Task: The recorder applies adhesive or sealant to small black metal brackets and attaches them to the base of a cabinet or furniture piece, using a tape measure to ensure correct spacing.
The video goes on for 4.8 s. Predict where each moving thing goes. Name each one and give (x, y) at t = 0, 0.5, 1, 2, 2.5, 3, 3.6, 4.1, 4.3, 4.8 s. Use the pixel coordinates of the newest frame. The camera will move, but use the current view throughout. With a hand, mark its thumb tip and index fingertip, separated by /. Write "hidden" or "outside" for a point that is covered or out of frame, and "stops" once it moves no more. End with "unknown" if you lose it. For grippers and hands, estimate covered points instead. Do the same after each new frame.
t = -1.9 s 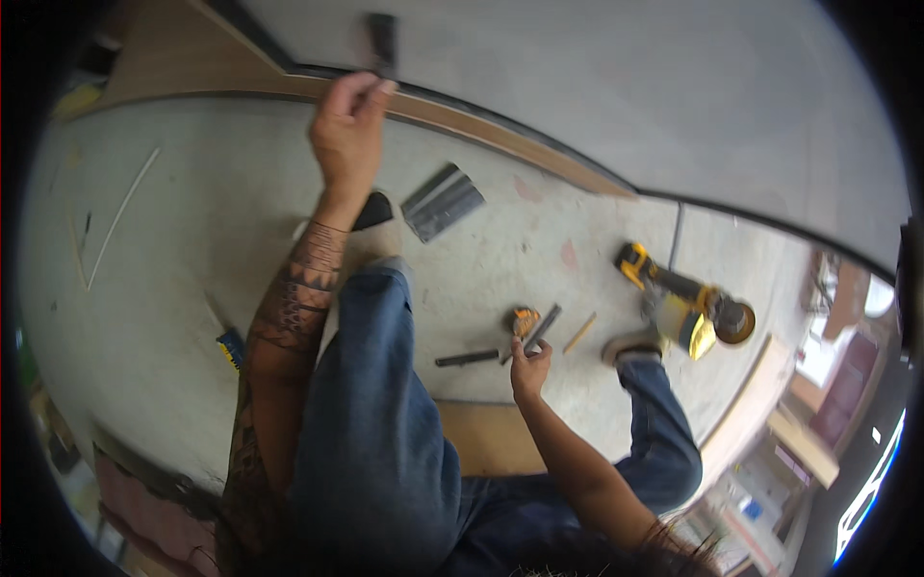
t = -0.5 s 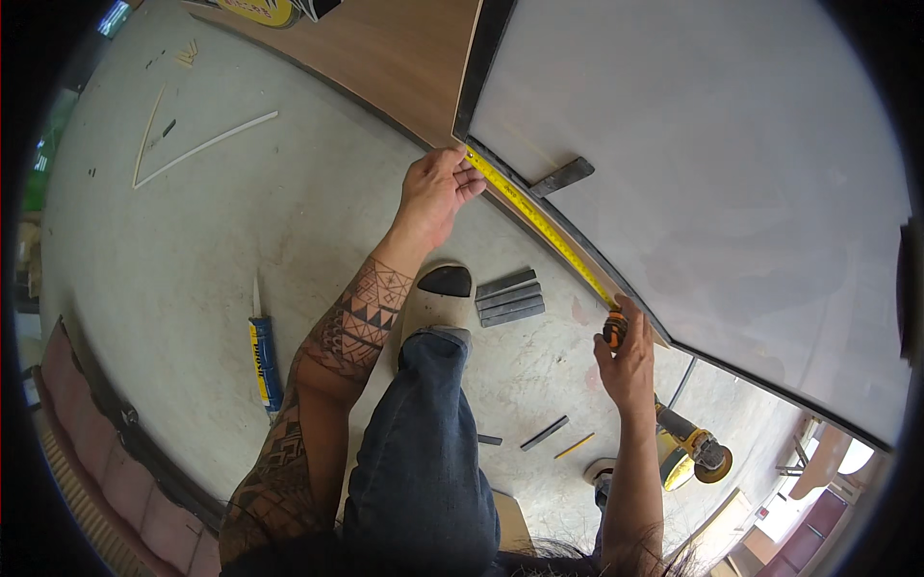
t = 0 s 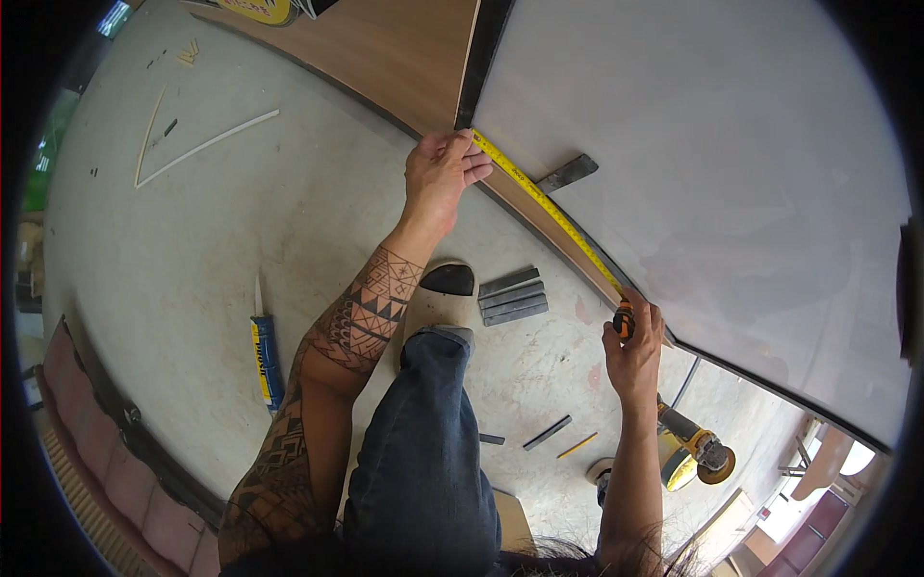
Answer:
orange and black tape measure: (624, 322) (628, 315) (629, 316) (681, 336) (683, 335) (684, 339) (685, 337) (685, 336) (674, 337) (638, 329)
left hand: (468, 130)/(469, 136) (464, 132)/(466, 135) (465, 130)/(468, 134) (480, 89)/(485, 97) (526, 150)/(514, 142) (572, 189)/(555, 173) (572, 187)/(554, 172) (561, 199)/(542, 177) (535, 221)/(517, 197) (515, 193)/(502, 172)
right hand: (617, 329)/(630, 290) (620, 324)/(632, 285) (622, 325)/(635, 286) (675, 342)/(691, 299) (675, 341)/(690, 298) (674, 341)/(690, 299) (675, 340)/(690, 298) (676, 340)/(690, 299) (665, 342)/(678, 300) (631, 336)/(642, 298)

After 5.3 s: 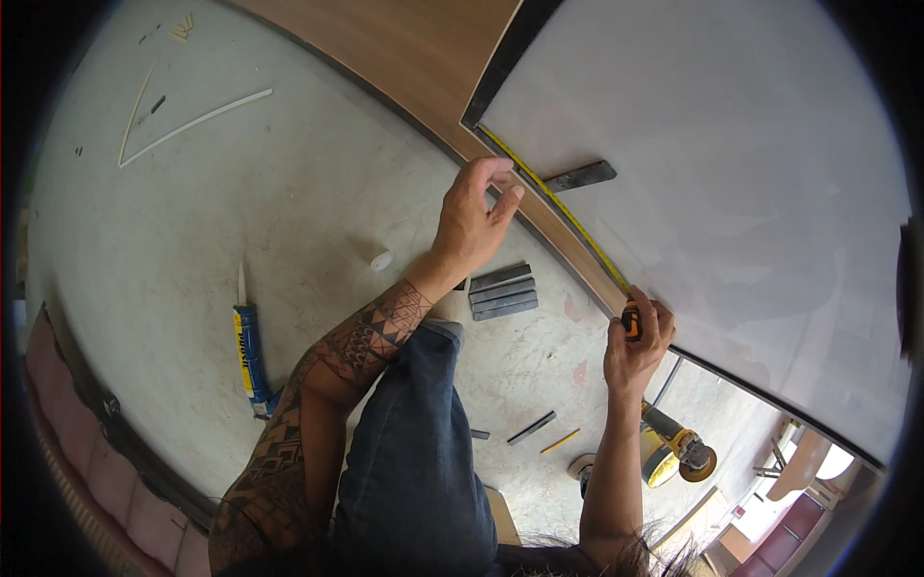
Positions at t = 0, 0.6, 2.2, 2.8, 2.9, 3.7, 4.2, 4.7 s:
orange and black tape measure: (632, 322) (634, 318) (664, 344) (717, 354) (716, 353) (708, 350) (706, 347) (555, 454)
left hand: (521, 189)/(508, 165) (553, 204)/(532, 186) (529, 199)/(515, 180) (493, 226)/(487, 213) (494, 225)/(488, 212) (536, 224)/(528, 206) (498, 248)/(492, 235) (466, 318)/(475, 287)
right hand: (624, 327)/(636, 291) (629, 325)/(640, 290) (651, 350)/(665, 312) (704, 356)/(725, 313) (703, 356)/(726, 314) (695, 354)/(716, 313) (689, 354)/(711, 314) (535, 449)/(568, 428)

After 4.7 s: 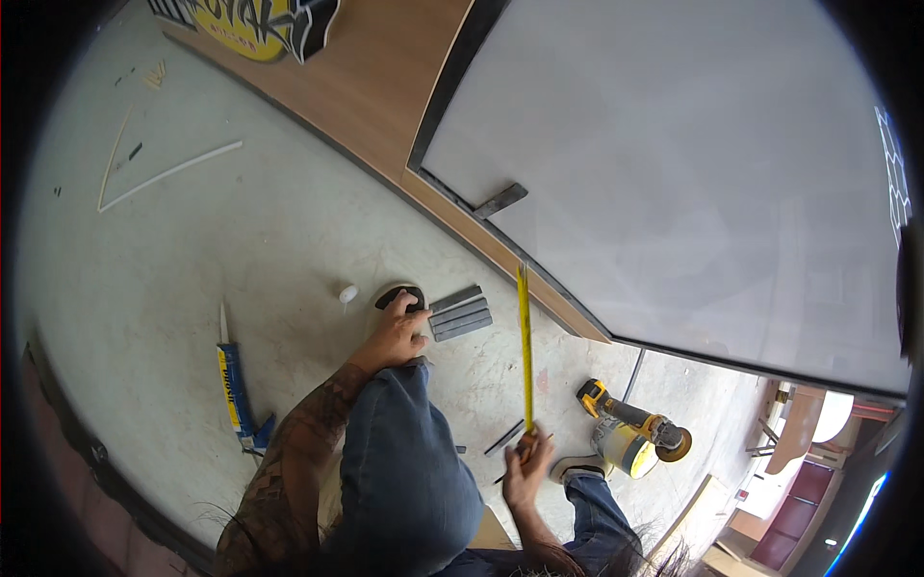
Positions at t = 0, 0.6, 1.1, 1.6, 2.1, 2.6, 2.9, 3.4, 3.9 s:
orange and black tape measure: (527, 449) (512, 481) (488, 469) (484, 458) hidden hidden hidden (479, 478) (479, 478)
black metal strip bracket: (504, 437) (504, 437) (504, 437) (504, 437) (504, 437) (504, 437) (510, 429) (497, 432) (580, 468)
left hand: (429, 340)/(434, 311) (428, 329)/(430, 300) (403, 325)/(404, 306) (352, 389)/(368, 343) (447, 206)/(445, 196) (456, 195)/(457, 192) (438, 247)/(425, 239) (229, 384)/(233, 377) (288, 443)/(285, 444)
right hand: (510, 451)/(538, 428) (493, 465)/(512, 457) (471, 460)/(489, 449) (464, 439)/(476, 434) (454, 447)/(473, 454) (459, 447)/(481, 464) (487, 423)/(505, 426) (495, 418)/(499, 419) (601, 429)/(586, 426)

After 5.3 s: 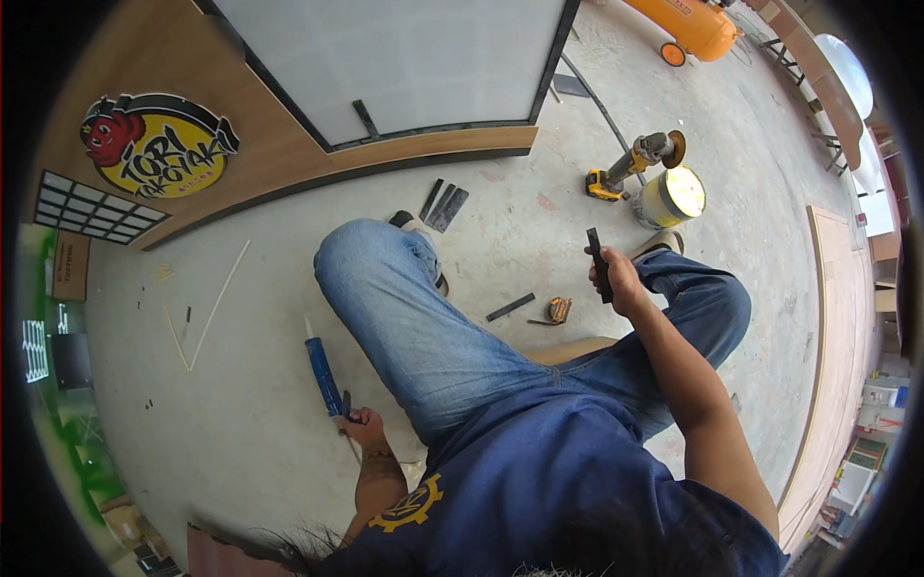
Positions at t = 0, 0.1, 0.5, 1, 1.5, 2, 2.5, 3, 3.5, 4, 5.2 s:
black metal strip bracket: (599, 265) (598, 263) (615, 231) (708, 226) (721, 233) (716, 232) (686, 234) (681, 232) (697, 217) (699, 215) (706, 220)
blue caulking gun with sealant tube: (323, 376) (306, 376) (174, 306) (568, 182) (596, 175) (590, 182) (656, 200) (639, 200) (611, 200) (602, 201) (567, 264)
left hand: (331, 419)/(343, 412) (314, 423)/(329, 420) (194, 419)/(203, 390) (441, 299)/(455, 263) (495, 270)/(499, 245) (482, 272)/(483, 254) (505, 301)/(511, 289) (501, 306)/(508, 295) (482, 302)/(491, 283) (480, 307)/(486, 288) (458, 348)/(466, 332)
right hand: (603, 250)/(587, 250) (601, 248)/(583, 248) (610, 217)/(586, 206) (681, 207)/(661, 184) (690, 211)/(671, 187) (686, 214)/(668, 196) (688, 213)/(674, 210) (681, 209)/(666, 206) (676, 211)/(660, 197) (678, 212)/(663, 192) (685, 215)/(675, 191)

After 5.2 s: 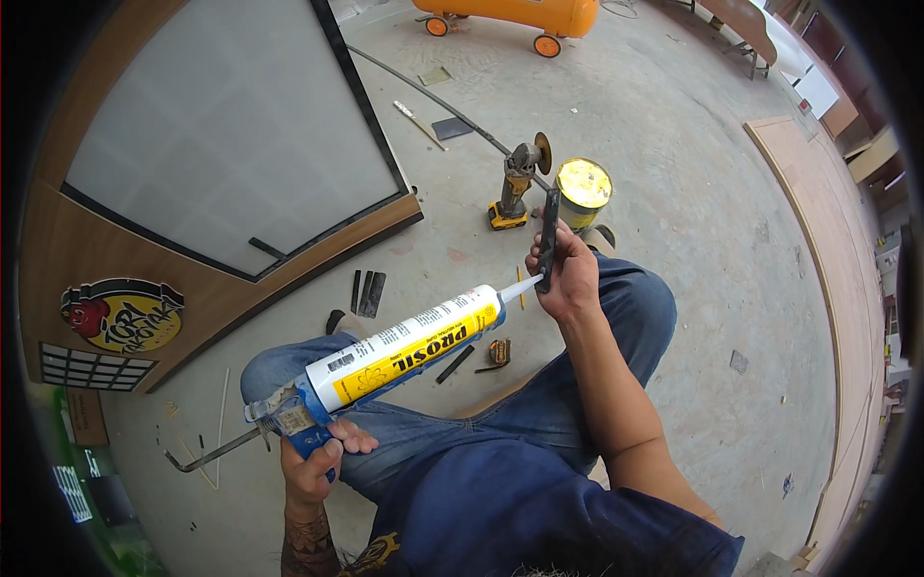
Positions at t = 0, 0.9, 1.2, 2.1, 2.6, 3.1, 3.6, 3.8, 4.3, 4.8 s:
black metal strip bracket: (547, 241) (528, 255) (533, 247) (461, 269) (414, 272) (403, 268) (403, 272) (364, 243) (346, 206) (347, 206)
blue caulking gun with sealant tube: (404, 351) (379, 330) (306, 356) (314, 479) (330, 473) stops
left hand: (332, 443)/(341, 428) (329, 416)/(337, 400) (290, 445)/(303, 422) (361, 497)/(366, 478) (365, 460)/(372, 461) (363, 307)/(356, 298) (391, 283)/(385, 276) (351, 242)/(347, 238) (337, 206)/(333, 204) (338, 202)/(334, 201)
right hand: (555, 229)/(540, 209) (534, 245)/(518, 227) (543, 232)/(528, 224) (460, 272)/(474, 268) (410, 281)/(423, 269) (400, 277)/(413, 268) (401, 282)/(413, 264) (422, 259)/(437, 242) (636, 200)/(638, 194) (596, 202)/(597, 204)

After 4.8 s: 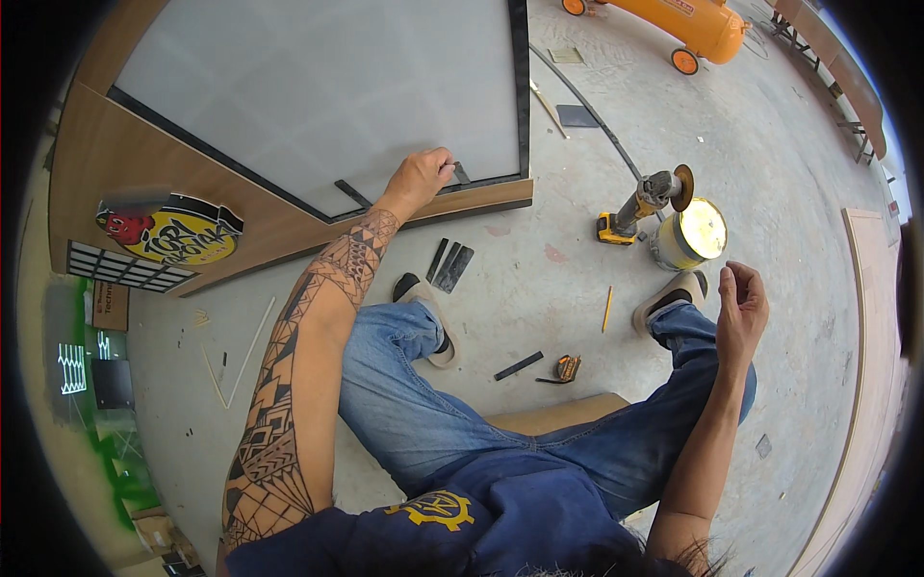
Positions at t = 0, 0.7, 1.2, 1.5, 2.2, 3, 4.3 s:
left hand: (452, 166)/(447, 163) (450, 164)/(444, 162) (452, 158)/(448, 156) (452, 156)/(446, 155) (455, 155)/(445, 153) (458, 157)/(443, 156) (509, 232)/(502, 239)

